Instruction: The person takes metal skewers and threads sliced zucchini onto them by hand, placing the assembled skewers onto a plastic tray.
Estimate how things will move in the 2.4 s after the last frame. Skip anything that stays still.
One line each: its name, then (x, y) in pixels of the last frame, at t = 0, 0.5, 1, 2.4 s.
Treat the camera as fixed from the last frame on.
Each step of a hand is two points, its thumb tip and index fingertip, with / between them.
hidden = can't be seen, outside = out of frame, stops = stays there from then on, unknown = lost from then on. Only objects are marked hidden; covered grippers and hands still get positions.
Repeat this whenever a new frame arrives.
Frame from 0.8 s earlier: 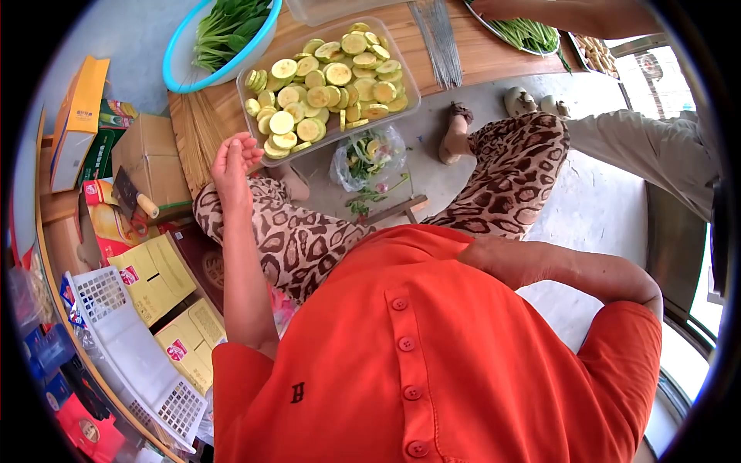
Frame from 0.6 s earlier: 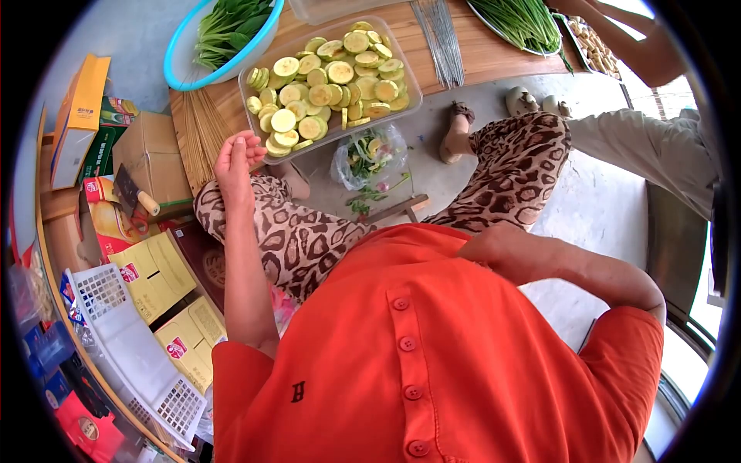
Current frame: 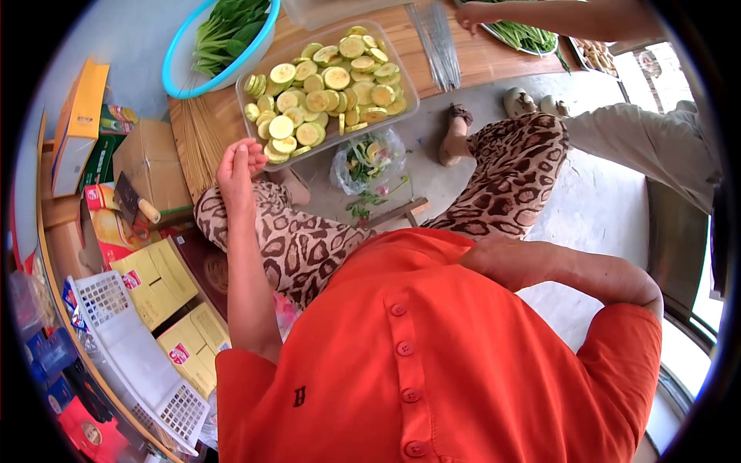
thin metal skewer: hidden hidden (457, 61) (379, 200)
left hand: (242, 146)/(253, 141) (253, 146)/(263, 141) (267, 151)/(273, 148) (350, 151)/(361, 153)
right hand: (473, 288)/(465, 281) (463, 104)/(466, 106) (457, 93)/(460, 97) (383, 212)/(384, 217)

